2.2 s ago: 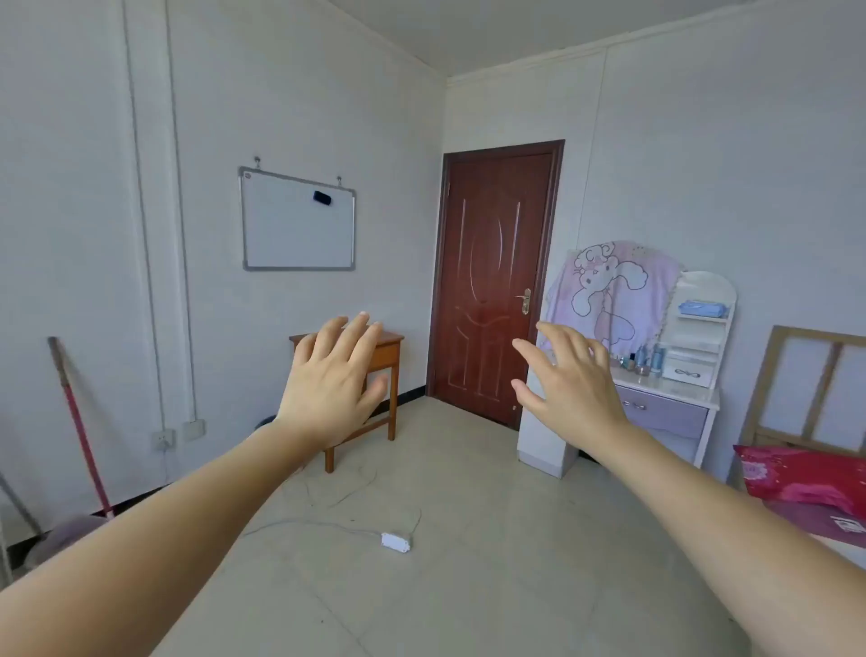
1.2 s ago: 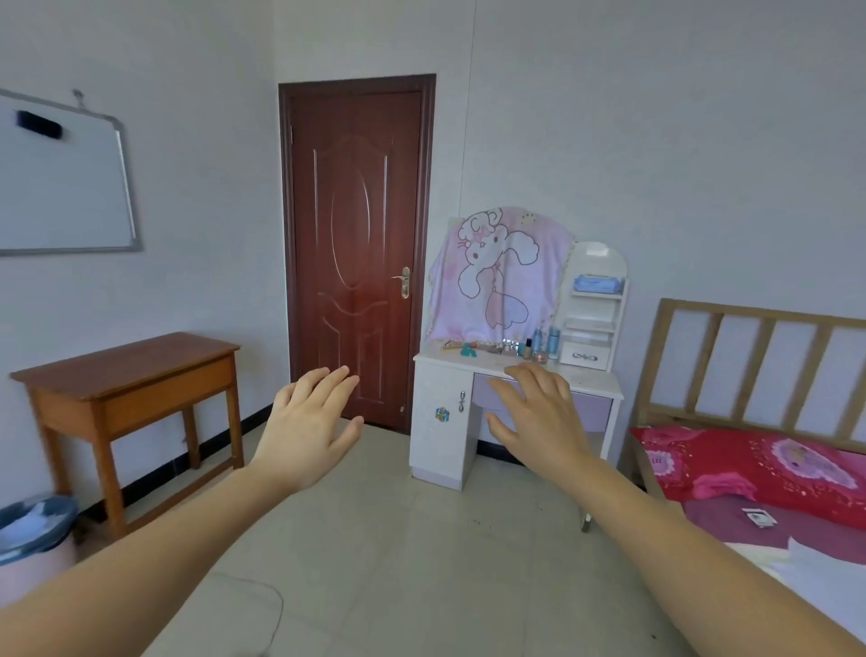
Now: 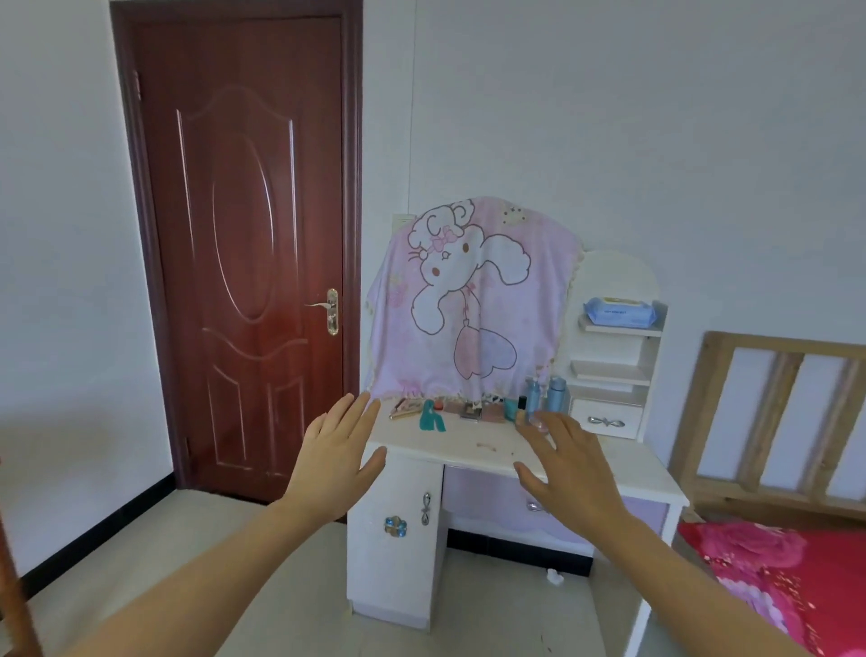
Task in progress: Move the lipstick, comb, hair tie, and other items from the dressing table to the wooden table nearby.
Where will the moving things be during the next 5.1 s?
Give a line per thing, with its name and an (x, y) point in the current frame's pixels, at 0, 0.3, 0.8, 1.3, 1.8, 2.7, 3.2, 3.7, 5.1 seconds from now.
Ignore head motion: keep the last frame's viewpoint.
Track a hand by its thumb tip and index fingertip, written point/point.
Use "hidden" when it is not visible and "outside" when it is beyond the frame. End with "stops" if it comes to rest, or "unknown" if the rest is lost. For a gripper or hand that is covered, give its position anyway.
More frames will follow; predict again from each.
pair of pink and dark brown lipsticks: (399, 405) (399, 405) (399, 405) (399, 405) (399, 405) (401, 401) (389, 409) (391, 415) (287, 412)
gold cosmetic tube: (407, 413) (407, 413) (407, 413) (407, 413) (407, 413) (401, 422) (402, 427) (406, 422) (319, 401)
left hand: (380, 445)/(370, 415) (368, 439)/(359, 425) (361, 391)/(354, 388) (378, 416)/(374, 411) (380, 409)/(379, 407) (400, 403)/(395, 403) (385, 409)/(381, 408) (384, 415)/(383, 412) (284, 417)/(276, 414)
right hand: (519, 456)/(519, 424) (474, 439)/(477, 418) (431, 409)/(435, 397) (428, 422)/(429, 424) (407, 406)/(407, 407) (409, 404)/(414, 405) (406, 410)/(414, 406) (402, 416)/(405, 417) (323, 398)/(317, 398)

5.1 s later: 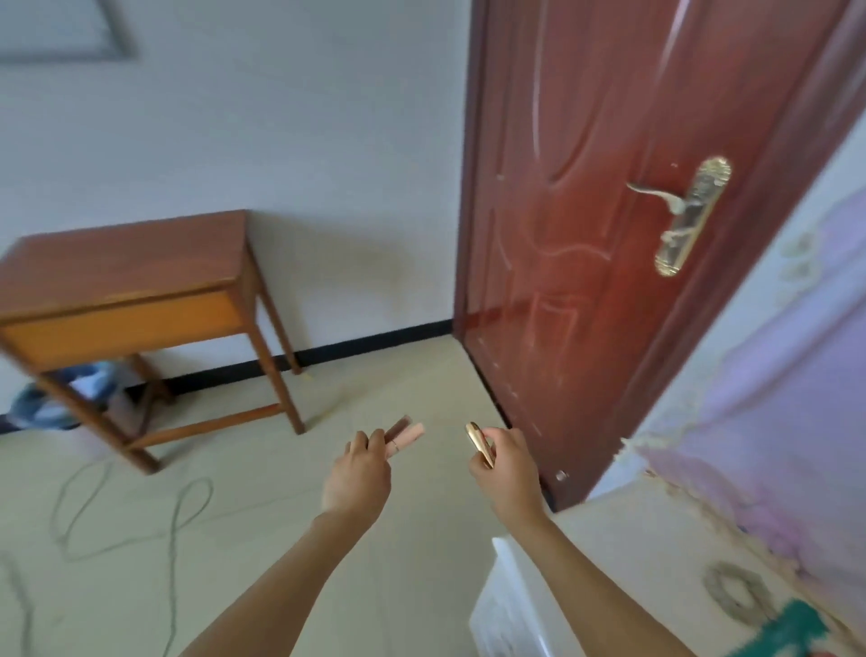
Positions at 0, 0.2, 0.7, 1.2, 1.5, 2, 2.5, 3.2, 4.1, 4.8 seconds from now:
pair of pink and dark brown lipsticks: (402, 435) (284, 436) outside outside outside outside outside outside (27, 231) (22, 234)
gold cosmetic tube: (480, 444) (373, 429) outside outside outside outside outside (42, 232) (57, 223) (60, 226)
left hand: (377, 449)/(381, 428) (259, 458)/(261, 433) outside outside outside outside outside outside (15, 239)/(16, 240) (27, 242)/(8, 244)
right hand: (480, 452)/(479, 438) (371, 436)/(368, 418) outside outside outside outside outside (37, 234)/(45, 228) (56, 226)/(61, 221) (59, 229)/(69, 225)

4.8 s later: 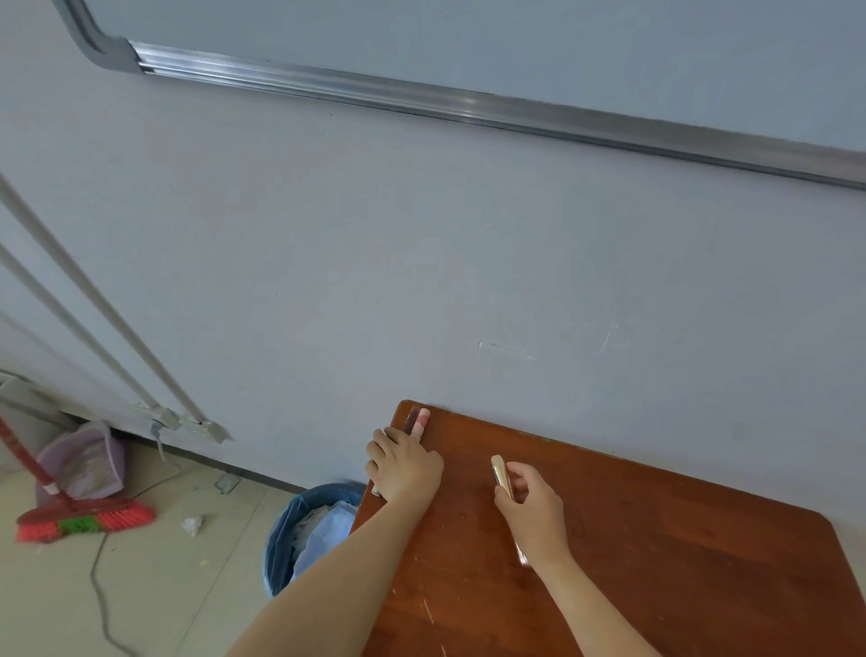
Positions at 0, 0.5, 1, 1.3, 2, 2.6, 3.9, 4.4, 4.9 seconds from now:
pair of pink and dark brown lipsticks: (415, 425) (411, 441) (422, 441) (425, 441) (419, 442) (415, 449) hidden hidden hidden
gold cosmetic tube: (506, 489) (501, 496) (465, 467) (453, 456) (435, 442) (434, 450) hidden hidden hidden
left hand: (420, 451)/(387, 427) (405, 477)/(379, 447) (406, 465)/(404, 438) (401, 464)/(402, 440) (405, 466)/(403, 437) (381, 456)/(389, 412) unknown
right hand: (497, 486)/(505, 458) (493, 492)/(501, 464) (461, 449)/(471, 427) (444, 427)/(455, 415) (421, 477)/(431, 431) (491, 462)/(499, 419) unknown

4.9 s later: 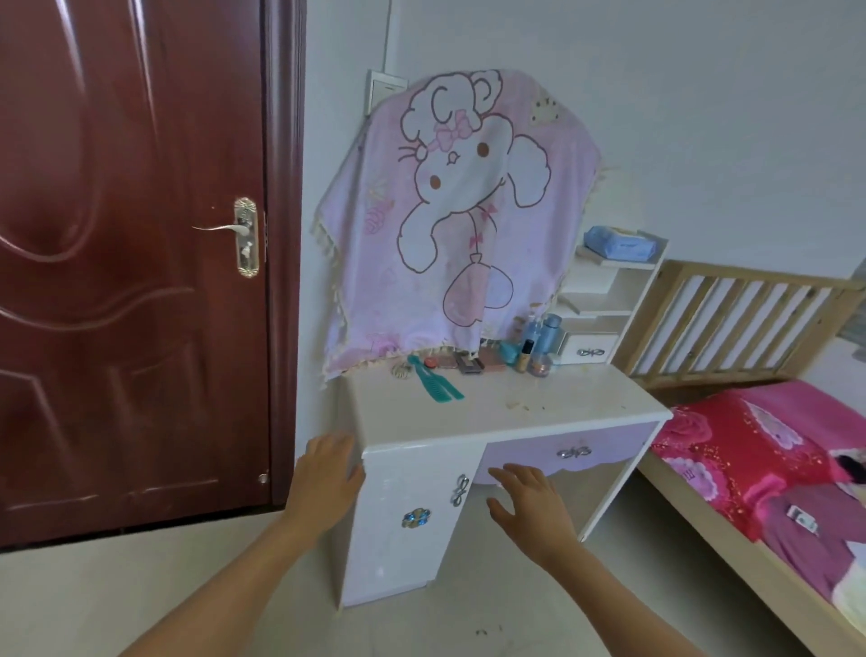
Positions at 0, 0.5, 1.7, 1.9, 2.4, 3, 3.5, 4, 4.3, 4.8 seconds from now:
beige scrunchie hair tie: (402, 370) (402, 370) (405, 366) (404, 372) (399, 390) (385, 382) (297, 434) outside hidden hidden
teal rat-tail comb: (448, 386) (448, 386) (435, 374) (434, 374) (438, 374) (418, 359) (329, 377) outside outside hidden
left hand: (363, 457)/(353, 446) (405, 411)/(396, 396) (408, 370)/(405, 360) (405, 375)/(403, 374) (401, 413)/(402, 403) (380, 383)/(379, 380) (301, 441)/(288, 433) outside unknown
right hand: (488, 530)/(490, 505) (479, 428)/(477, 415) (437, 377)/(435, 371) (438, 377)/(434, 375) (443, 377)/(438, 377) (424, 365)/(418, 362) (355, 399)/(338, 390) (141, 634)/outside outside unknown

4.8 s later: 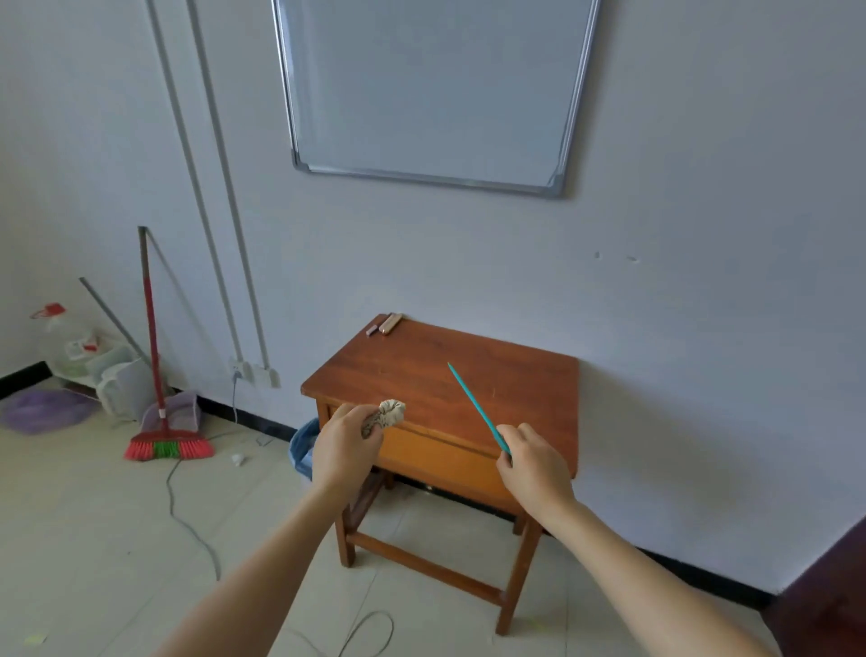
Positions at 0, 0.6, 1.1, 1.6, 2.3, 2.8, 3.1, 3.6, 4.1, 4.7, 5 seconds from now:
beige scrunchie hair tie: (386, 415) (350, 357) (371, 351) (397, 340) (404, 329) stops
teal rat-tail comb: (492, 428) (425, 366) (427, 365) (436, 360) (428, 353) (416, 357) (414, 355) (412, 341) stops
left hand: (374, 422)/(378, 407) (345, 355)/(345, 349) (367, 345)/(366, 340) (395, 337)/(393, 338) (401, 320)/(393, 323) (371, 332)/(365, 349) (368, 332)/(367, 333) (415, 329)/(415, 326) (509, 399)/(518, 396) outside unknown
right hand: (506, 452)/(497, 433) (420, 368)/(421, 357) (414, 358)/(421, 351) (428, 349)/(435, 341) (419, 341)/(427, 334) (409, 339)/(421, 334) (407, 335)/(419, 332) (452, 351)/(466, 341) (533, 458)/(558, 471) outside unknown

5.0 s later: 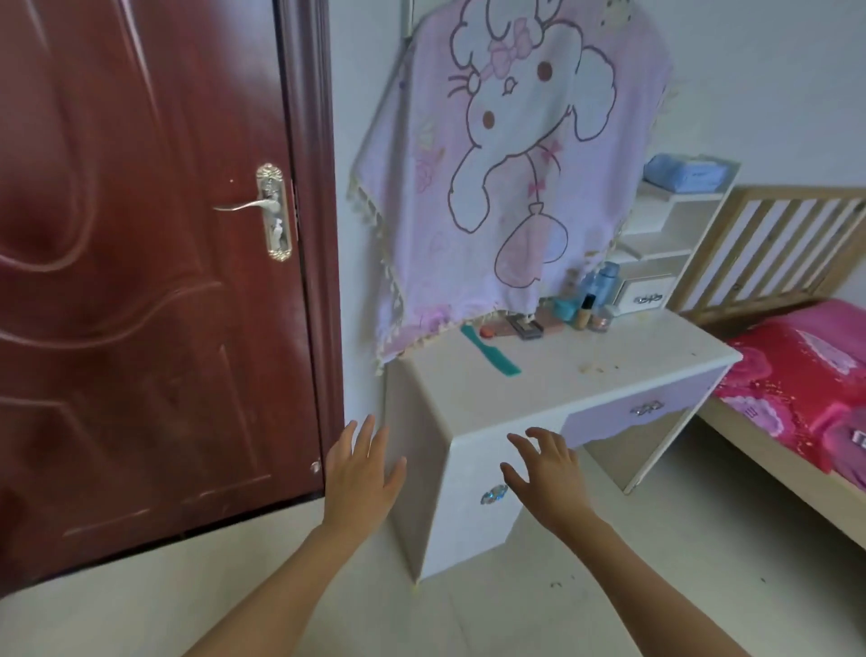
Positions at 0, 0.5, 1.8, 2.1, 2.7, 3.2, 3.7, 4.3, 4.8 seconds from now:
teal wide-tooth comb: (491, 351) (491, 351) (493, 344) (480, 339) (465, 357) (448, 381) (430, 566) hidden hidden
small round red cosmetic pot: (487, 332) (487, 332) (487, 332) (487, 332) (483, 344) (479, 355) (444, 455) outside hidden
left hand: (400, 455)/(383, 452) (464, 412)/(452, 411) (512, 349)/(485, 344) (495, 357)/(472, 341) (484, 375)/(465, 371) (479, 399)/(450, 398) (480, 563)/(445, 595) unknown
right hand: (507, 499)/(515, 466) (542, 402)/(549, 383) (534, 360)/(525, 353) (512, 339)/(502, 330) (497, 342)/(476, 340) (481, 350)/(470, 351) (452, 452)/(440, 458) outside unknown

